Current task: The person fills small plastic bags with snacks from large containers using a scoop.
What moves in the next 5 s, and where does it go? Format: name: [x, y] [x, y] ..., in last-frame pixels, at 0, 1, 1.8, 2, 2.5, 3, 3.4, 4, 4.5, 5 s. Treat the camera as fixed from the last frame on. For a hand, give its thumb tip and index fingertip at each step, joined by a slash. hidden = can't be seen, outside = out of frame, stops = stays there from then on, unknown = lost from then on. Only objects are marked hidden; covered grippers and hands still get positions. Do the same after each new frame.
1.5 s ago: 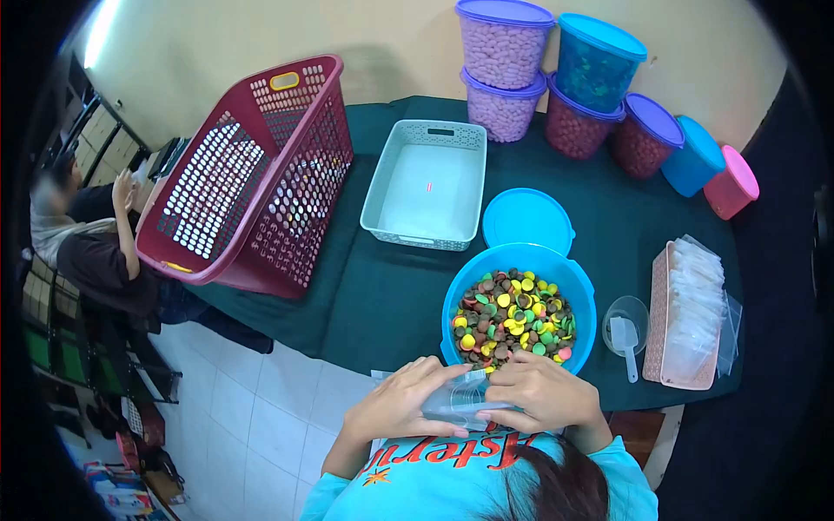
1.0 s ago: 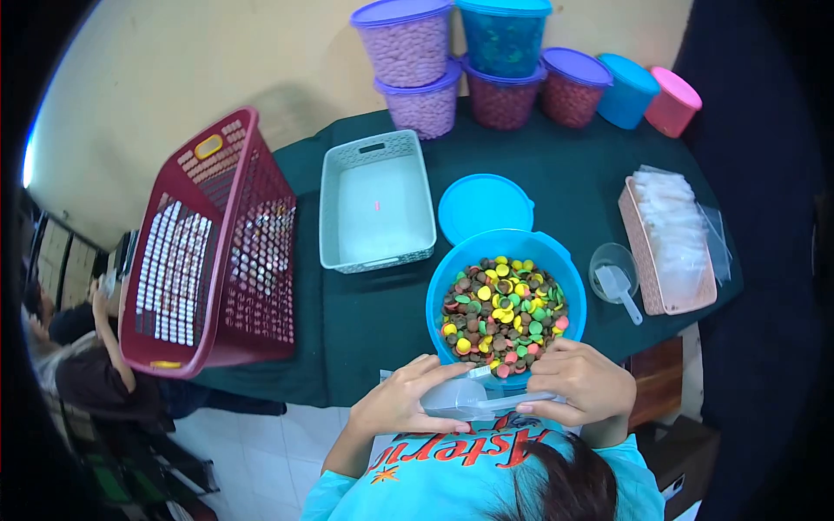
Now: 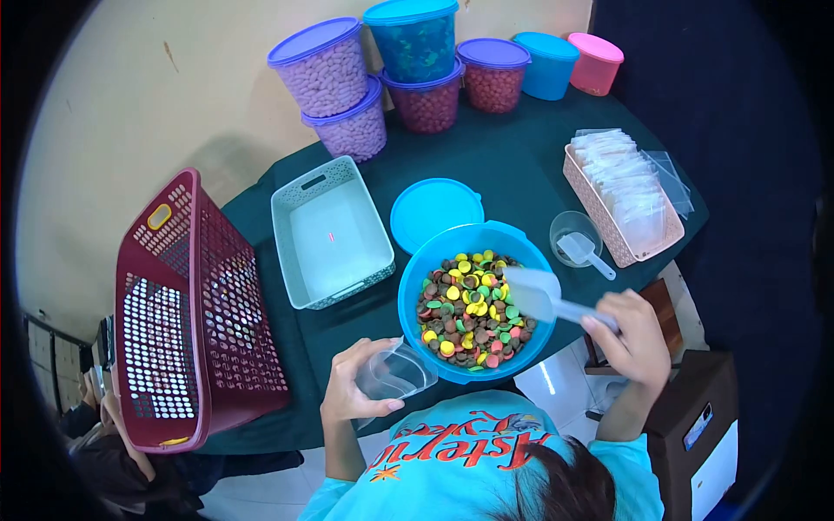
large translucent plastic scoop: [550, 302] [461, 247] [471, 251] [475, 253] [461, 290] [471, 327] [469, 323] [471, 313] [472, 325] [481, 323]
clear zip bag: [394, 374] [405, 418] [426, 395] [422, 385] [412, 403] [432, 419] [413, 408] [425, 397] [433, 372] [438, 356]
left hand: [403, 406]/[393, 344] [423, 440]/[377, 391] [452, 423]/[403, 356] [442, 417]/[400, 345] [412, 434]/[408, 355] [428, 452]/[437, 371] [433, 439]/[385, 369] [467, 412]/[401, 372] [475, 389]/[427, 337] [471, 382]/[435, 320]
right hand: [588, 327]/[602, 330] [490, 256]/[494, 254] [497, 257]/[499, 255] [501, 260]/[503, 258] [481, 300]/[493, 296] [491, 337]/[505, 332] [485, 318]/[501, 315] [472, 295]/[487, 299] [484, 303]/[507, 297] [521, 305]/[528, 295]

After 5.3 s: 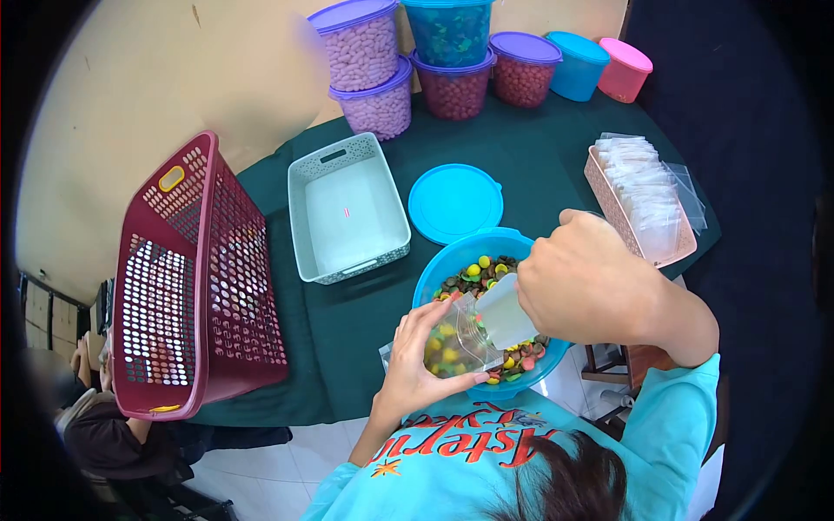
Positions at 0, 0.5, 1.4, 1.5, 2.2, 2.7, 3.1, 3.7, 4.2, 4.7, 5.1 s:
large translucent plastic scoop: [508, 310] [483, 272] [447, 314] [452, 322] [507, 326] [479, 325] [502, 304] [521, 329] [487, 341] [503, 299] [516, 306]
clear zip bag: [452, 344] [369, 384] [388, 427] [380, 425] [388, 355] [433, 354] [435, 358] [369, 418] [372, 416] [394, 357] [445, 342]
left hand: [483, 377]/[451, 302] [347, 421]/[347, 322] [328, 440]/[360, 377] [323, 441]/[351, 375] [384, 378]/[372, 309] [467, 393]/[433, 310] [465, 396]/[420, 321] [303, 446]/[325, 377] [309, 437]/[332, 372] [406, 398]/[358, 318] [480, 378]/[437, 294]
right hand: [556, 305]/[562, 299] [512, 272]/[511, 264] [452, 297]/[454, 291] [453, 307]/[453, 300] [510, 301]/[513, 302] [508, 306]/[523, 297] [525, 283]/[531, 275] [532, 313]/[534, 306] [497, 324]/[504, 320] [515, 277]/[525, 280] [538, 283]/[555, 288]

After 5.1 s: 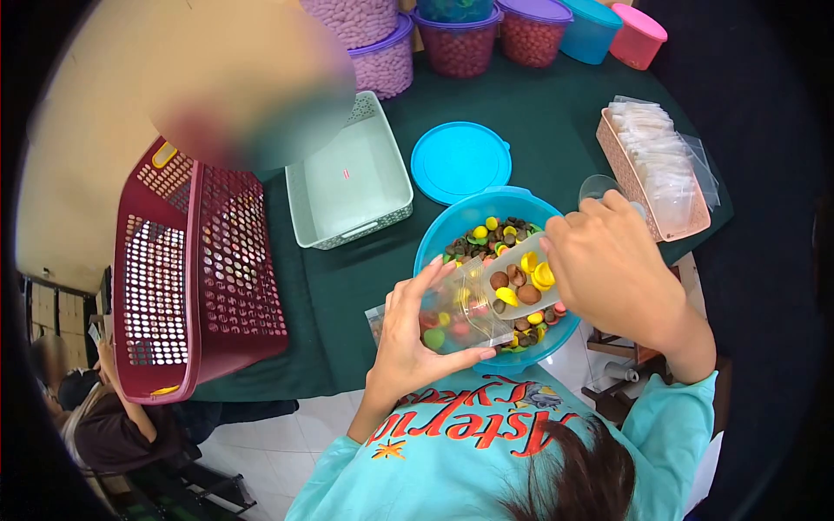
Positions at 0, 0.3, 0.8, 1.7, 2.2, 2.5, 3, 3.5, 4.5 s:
large translucent plastic scoop: [529, 274] [532, 280] [543, 252] [512, 265] stops
clear zip bag: [450, 313] [451, 316] [422, 320] [415, 357] [455, 334] [469, 332] [475, 334] [459, 333] [460, 379]
left hand: [487, 353]/[440, 258] [480, 356]/[439, 263] [457, 363]/[399, 275] [332, 368]/[386, 303] [415, 315]/[425, 302] [437, 306]/[447, 296] [447, 308]/[456, 301] [454, 316]/[455, 298] [447, 391]/[462, 363]
right hand: [554, 248]/[573, 255] [560, 252]/[580, 260] [554, 220]/[570, 228] [433, 303]/[409, 284] [489, 292]/[482, 288] [512, 301]/[514, 300] [518, 306]/[520, 305] [482, 312]/[478, 303] [462, 365]/[466, 338]

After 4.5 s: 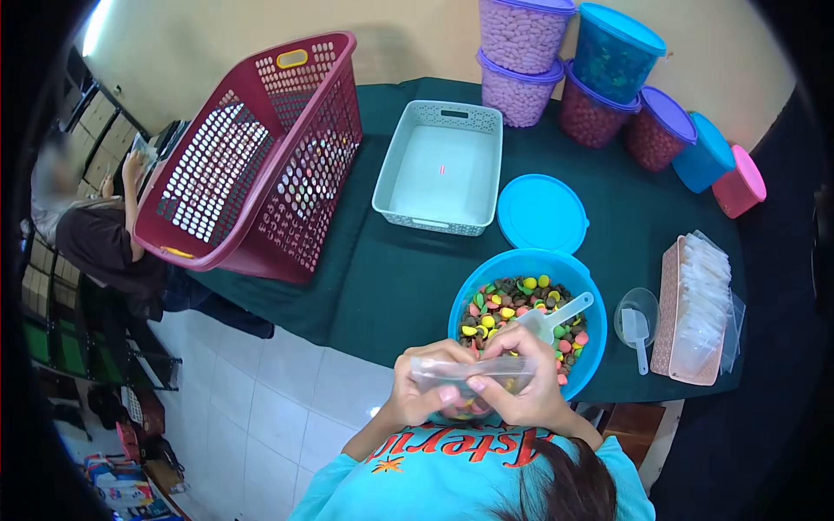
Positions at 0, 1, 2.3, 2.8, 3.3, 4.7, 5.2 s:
clear zip bag: [470, 386] [487, 378] [261, 287] [215, 194] hidden hidden hidden
left hand: [450, 392]/[472, 376] [473, 358]/[476, 354] [315, 380]/[309, 331] [245, 254]/[329, 211] [477, 432]/[504, 434] [699, 428]/[704, 418] [692, 414]/[695, 368]
right hand: [474, 377]/[490, 357] [523, 388]/[533, 394] [455, 365]/[466, 313] [472, 374]/[500, 344] [509, 444]/[523, 431] [703, 430]/[705, 426] [703, 388]/[709, 376]

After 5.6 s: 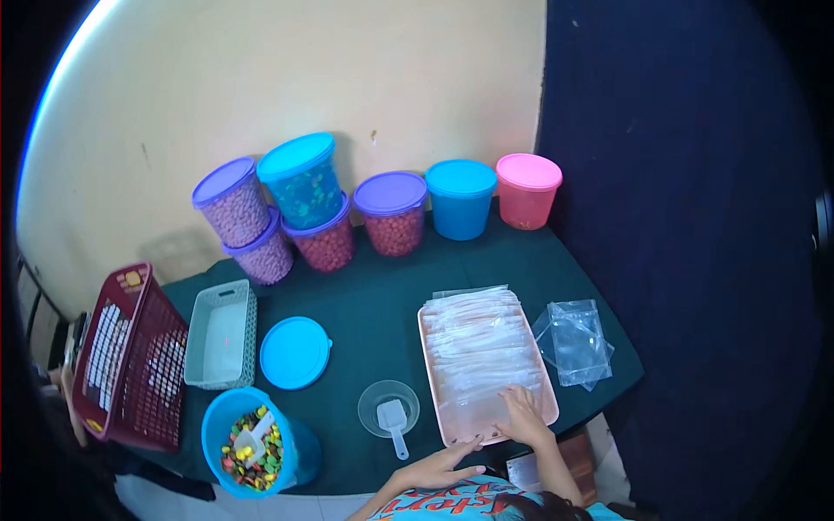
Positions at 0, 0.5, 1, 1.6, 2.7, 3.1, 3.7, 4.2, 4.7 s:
clear zip bag: hidden [492, 412] [496, 416] [503, 414] outside [225, 495] [190, 463] [185, 449] [182, 435]
left hand: [481, 469]/[481, 437] [487, 446]/[482, 423] [485, 430]/[481, 413] [458, 447]/[458, 441] outside [206, 505]/[205, 501] [224, 498]/[187, 441] [213, 473]/[186, 424] [209, 460]/[184, 409]
right hand: [496, 424]/[502, 393] [507, 408]/[501, 399] [508, 416]/[502, 412] [534, 394]/[534, 382] outside [250, 490]/[253, 486] [218, 480]/[224, 476] [203, 456]/[212, 446] [196, 448]/[193, 434]

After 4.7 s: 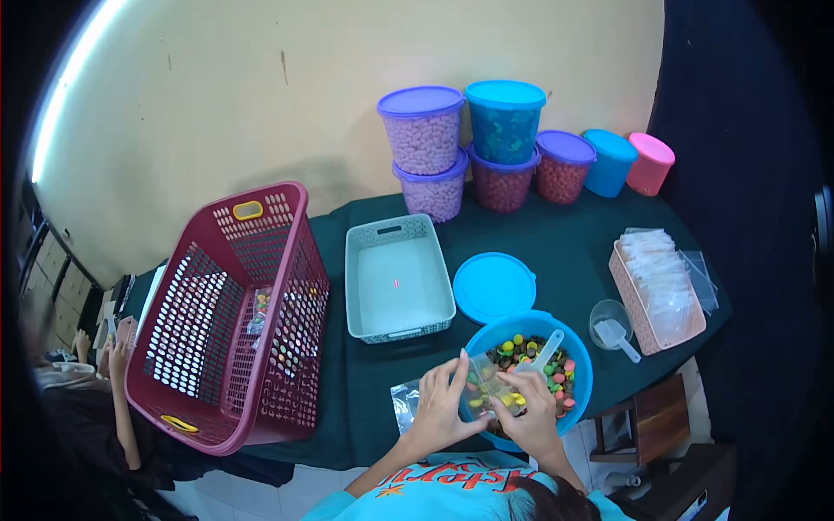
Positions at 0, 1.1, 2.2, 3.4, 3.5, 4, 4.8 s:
large translucent plastic scoop: [532, 370] [532, 370] [532, 370] [532, 370] [532, 370] [532, 370] [486, 367]
clear zip bag: [450, 396] [455, 381] [457, 379] [478, 413] [487, 424] [470, 428] [509, 454]
left hand: [488, 419]/[462, 353] [414, 380]/[408, 357] [402, 396]/[397, 390] [513, 447]/[523, 399] [506, 450]/[509, 399] [479, 455]/[440, 393] [531, 465]/[461, 438]
right hand: [494, 401]/[502, 378] [504, 378]/[514, 366] [509, 374]/[510, 380] [525, 427]/[522, 425] [547, 431]/[544, 431] [559, 379]/[560, 369] [503, 353]/[494, 350]

